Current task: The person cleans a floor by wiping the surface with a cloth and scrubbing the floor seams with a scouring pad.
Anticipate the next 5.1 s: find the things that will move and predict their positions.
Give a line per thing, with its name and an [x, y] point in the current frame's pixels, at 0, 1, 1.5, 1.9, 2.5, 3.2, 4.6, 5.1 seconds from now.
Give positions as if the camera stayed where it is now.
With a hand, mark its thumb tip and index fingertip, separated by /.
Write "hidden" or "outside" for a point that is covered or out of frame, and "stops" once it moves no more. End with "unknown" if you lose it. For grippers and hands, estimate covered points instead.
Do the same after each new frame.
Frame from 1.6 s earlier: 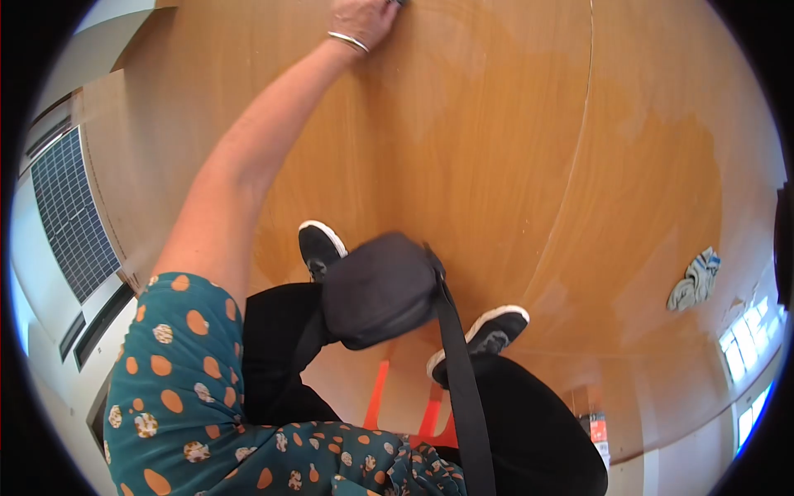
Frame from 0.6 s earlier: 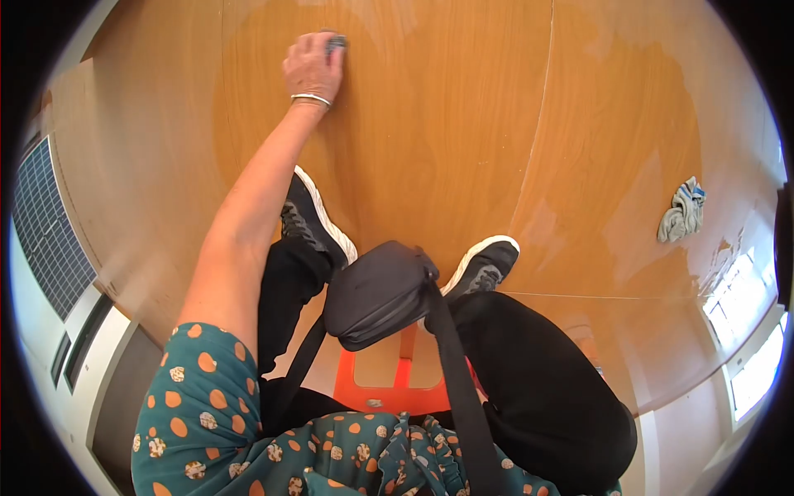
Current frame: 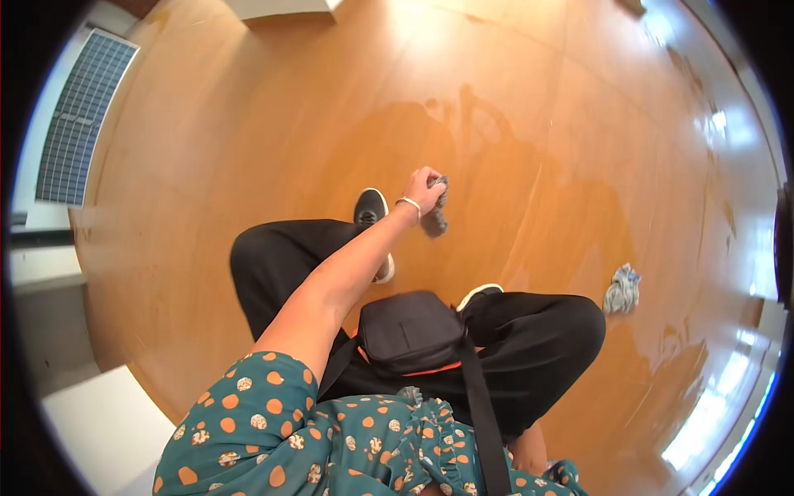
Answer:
gray steel wool scouring pad: [435, 206] [434, 162] [509, 231] [552, 281] [509, 284] [535, 234] [551, 226] [548, 226]
left hand: [438, 189]/[436, 183] [465, 121]/[467, 102] [505, 206]/[503, 199] [555, 255]/[557, 244] [524, 212]/[530, 195] [543, 214]/[538, 201] [548, 234]/[554, 231] [548, 236]/[552, 231]
right hand: [541, 357]/[528, 350] [394, 405]/[379, 387] [515, 293]/[541, 277] [557, 265]/[566, 248] [501, 278]/[503, 272] [533, 228]/[534, 224] [543, 224]/[544, 217] [541, 224]/[544, 219]

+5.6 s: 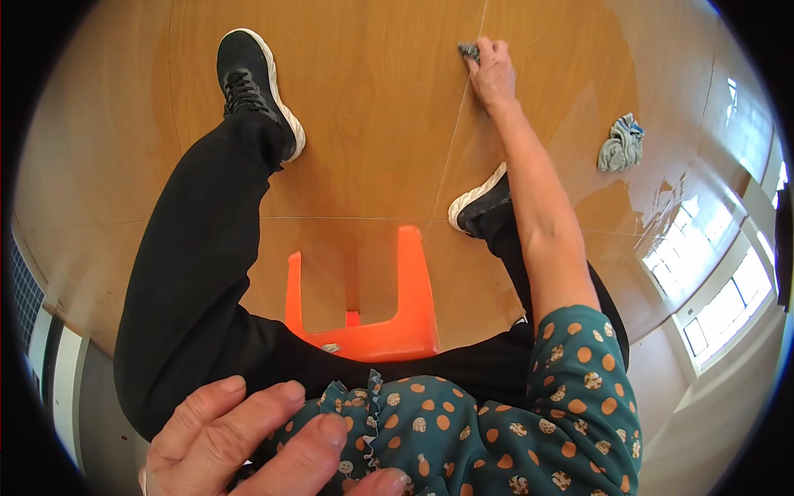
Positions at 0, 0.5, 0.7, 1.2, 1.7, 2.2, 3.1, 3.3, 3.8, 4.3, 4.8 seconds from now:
gray steel wool scouring pad: [479, 60] [463, 45] [428, 90] [462, 36] [399, 190] [396, 209] [393, 204] [406, 162] [407, 155] [411, 158] [425, 214]
right hand: [469, 57]/[475, 47] [451, 20]/[459, 13] [423, 83]/[426, 75] [446, 26]/[453, 18] [397, 183]/[392, 179] [394, 200]/[389, 196] [390, 198]/[389, 192] [396, 146]/[404, 135] [396, 138]/[404, 127] [400, 141]/[406, 130] [420, 212]/[421, 203]

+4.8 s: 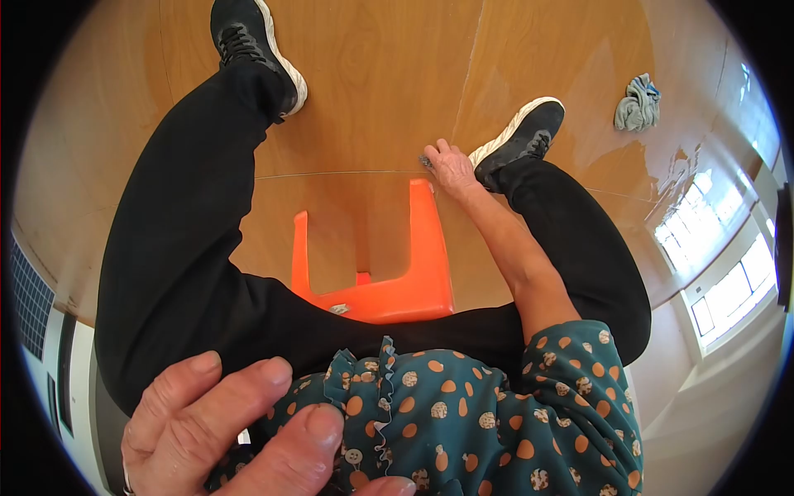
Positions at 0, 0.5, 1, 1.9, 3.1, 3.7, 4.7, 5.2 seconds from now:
gray steel wool scouring pad: [437, 166] [444, 171] [463, 143] [457, 129] [439, 18] [481, 61] [490, 3] outside
left hand: [343, 471]/[370, 476] [345, 465]/[369, 469] [331, 466]/[364, 474] [371, 473]/[395, 448] [318, 465]/[333, 438] [318, 485]/[346, 477] unknown
right hand: [432, 164]/[432, 154] [427, 164]/[427, 157] [447, 139]/[445, 131] [448, 120]/[445, 113] [427, 16]/[435, 6] [474, 53]/[477, 41] outside outside

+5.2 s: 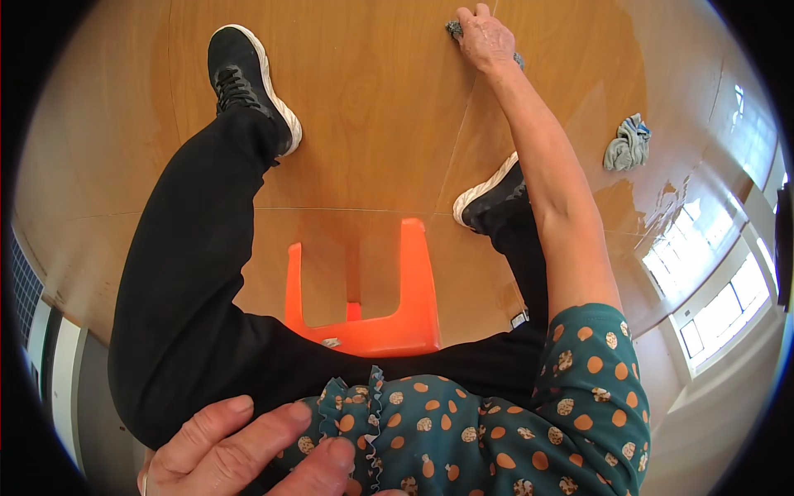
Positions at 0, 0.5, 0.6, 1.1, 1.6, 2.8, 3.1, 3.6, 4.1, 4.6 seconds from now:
gray steel wool scouring pad: [479, 42] [474, 33] [458, 81] [457, 46] outside [510, 148] [539, 14] [331, 30] [328, 23] [331, 12]
right hand: [463, 26]/[461, 23] [458, 27]/[468, 18] [441, 68]/[445, 62] [441, 37]/[452, 31] outside [492, 128]/[491, 125] [517, 2]/outside [332, 26]/[333, 21] [325, 26]/[327, 21] [324, 17]/[329, 6]

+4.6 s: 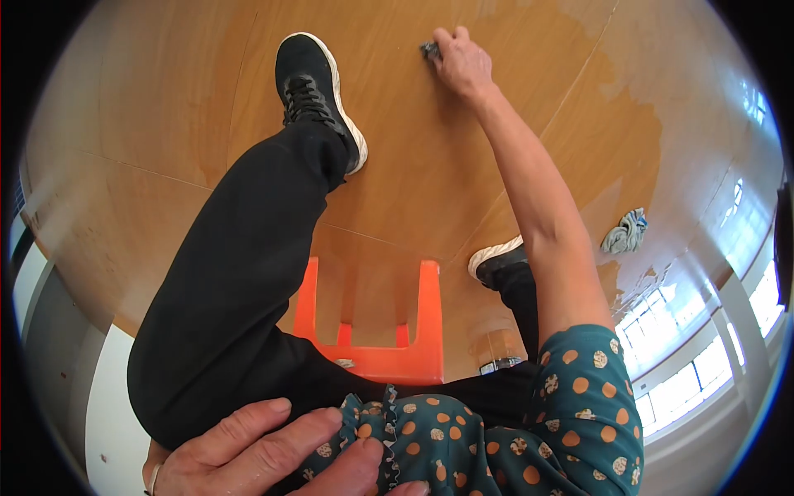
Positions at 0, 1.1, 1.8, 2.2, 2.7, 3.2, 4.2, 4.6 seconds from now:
gray steel wool scouring pad: [437, 56] [426, 76] [419, 88] [401, 30] [415, 52] [418, 51] [408, 81] [406, 80]
left hand: outside/[396, 485] [341, 490]/[385, 486] [306, 486]/[332, 487] [282, 464]/[308, 469] [281, 474]/[304, 479] unknown
right hand: [429, 57]/[437, 49] [400, 49]/[409, 42] [412, 90]/[406, 71] [400, 29]/[404, 15] [400, 39]/[415, 22] [402, 37]/[419, 22] [396, 54]/[411, 38] [393, 64]/[408, 49]

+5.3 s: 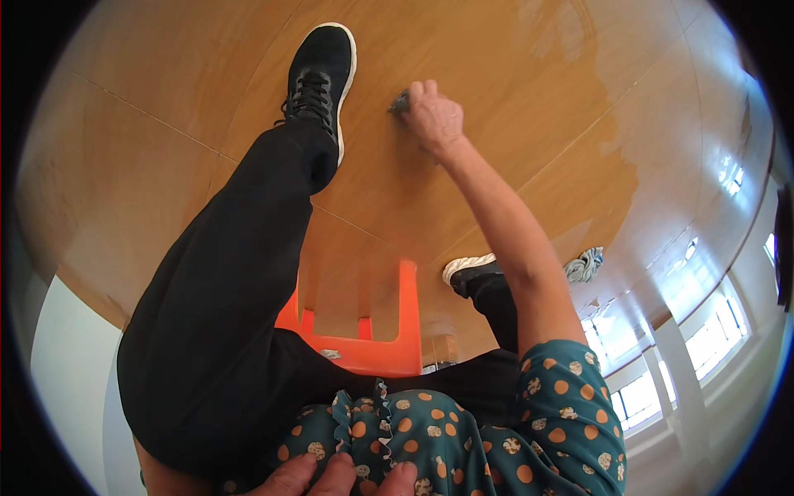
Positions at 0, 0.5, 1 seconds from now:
gray steel wool scouring pad: [408, 112] [387, 140] [385, 102]
left hand: [335, 485]/[379, 482] outside outside
right hand: [412, 100]/[424, 87] [394, 128]/[405, 117] [388, 85]/[402, 71]

